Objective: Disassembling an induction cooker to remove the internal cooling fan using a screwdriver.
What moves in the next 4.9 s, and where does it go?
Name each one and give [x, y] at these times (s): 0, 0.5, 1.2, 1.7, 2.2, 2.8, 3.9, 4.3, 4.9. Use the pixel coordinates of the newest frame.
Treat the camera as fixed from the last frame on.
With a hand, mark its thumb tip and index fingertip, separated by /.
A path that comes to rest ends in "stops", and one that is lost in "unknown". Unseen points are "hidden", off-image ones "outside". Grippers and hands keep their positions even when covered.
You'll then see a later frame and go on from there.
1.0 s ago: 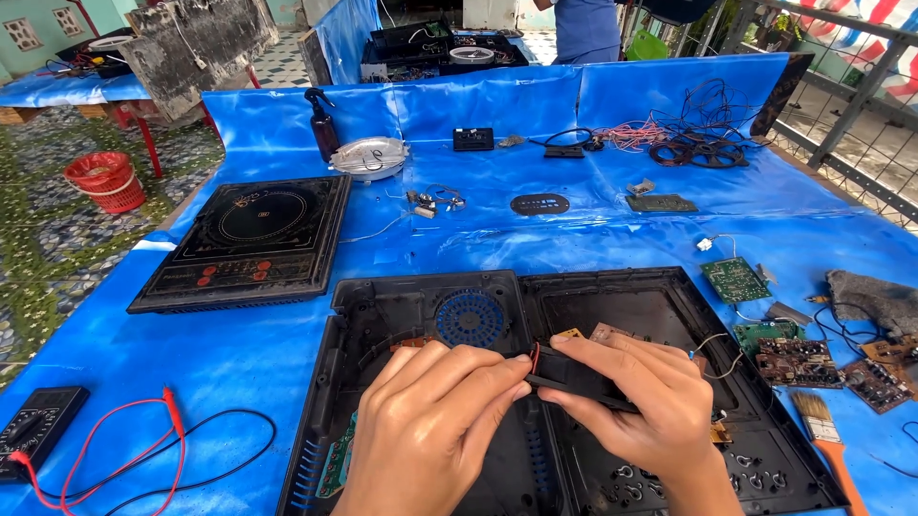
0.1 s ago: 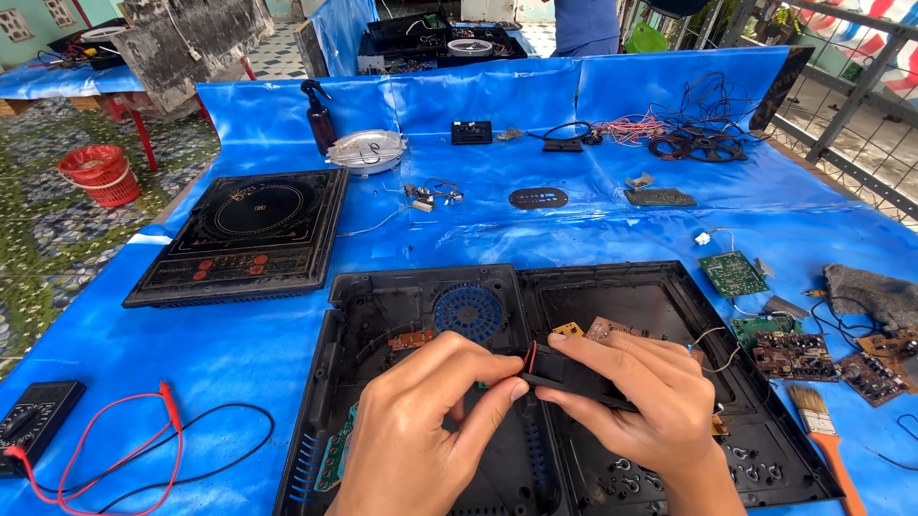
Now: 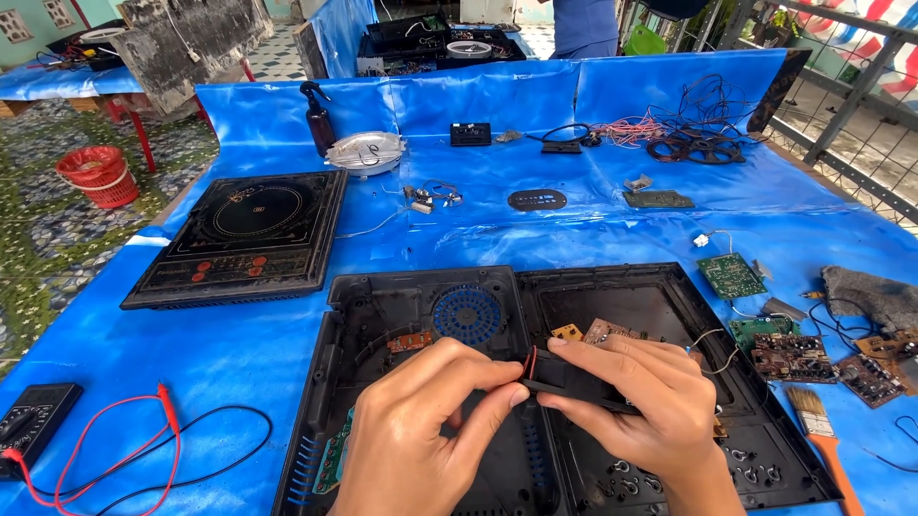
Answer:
black cooling fan: [575, 381] [571, 417] [587, 426] [593, 409] [551, 384] [566, 375] [607, 430] [600, 430] [593, 411]
left hand: [522, 386]/[521, 374] [505, 382]/[515, 357] [562, 465]/[559, 405] [545, 415]/[542, 389] [515, 378]/[506, 385] [525, 353]/[519, 371] [546, 427]/[541, 439] [605, 515]/[578, 407] [586, 470]/[559, 429]
right hand: [541, 394]/[562, 343] [550, 445]/[560, 378] [564, 456]/[571, 384] [561, 432]/[585, 369] [540, 397]/[540, 345] [537, 382]/[554, 337] [571, 463]/[597, 395] [591, 456]/[605, 375] [582, 452]/[603, 366]

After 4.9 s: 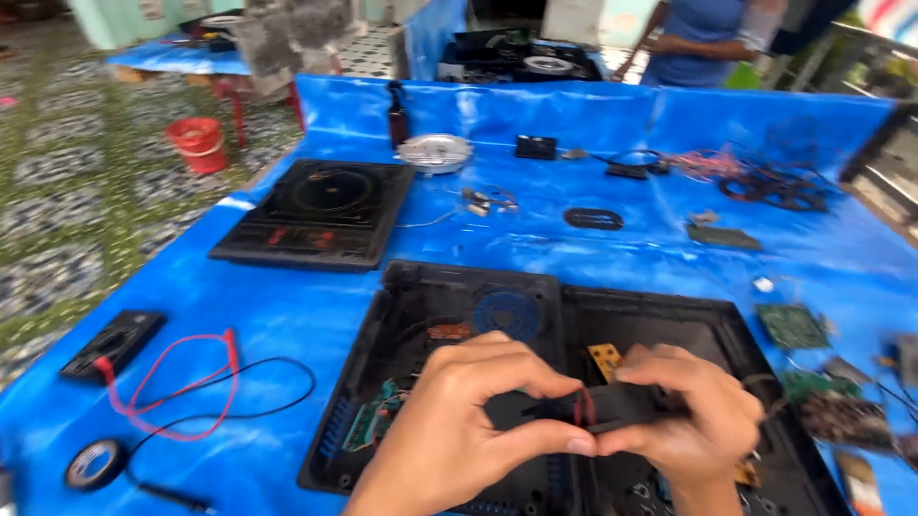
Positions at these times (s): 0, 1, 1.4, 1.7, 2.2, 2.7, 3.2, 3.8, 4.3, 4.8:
black cooling fan: [614, 407] [605, 403] [595, 402] [600, 391] [606, 384] [588, 356] [562, 306] [557, 327] [610, 355] [618, 365]
left hand: [597, 447]/[578, 410] [554, 404]/[564, 397] [549, 397]/[555, 396] [549, 382]/[557, 382] [578, 433]/[575, 371] [564, 379]/[555, 339] [552, 342]/[527, 309] [573, 358]/[567, 307] [624, 439]/[577, 287] [640, 477]/[615, 325]
right hand: [597, 447]/[632, 375] [570, 442]/[608, 377] [554, 429]/[606, 378] [559, 421]/[606, 372] [579, 416]/[613, 365] [660, 388]/[624, 321] [604, 369]/[613, 283] [584, 360]/[587, 281] [682, 356]/[601, 301] [702, 360]/[577, 300]

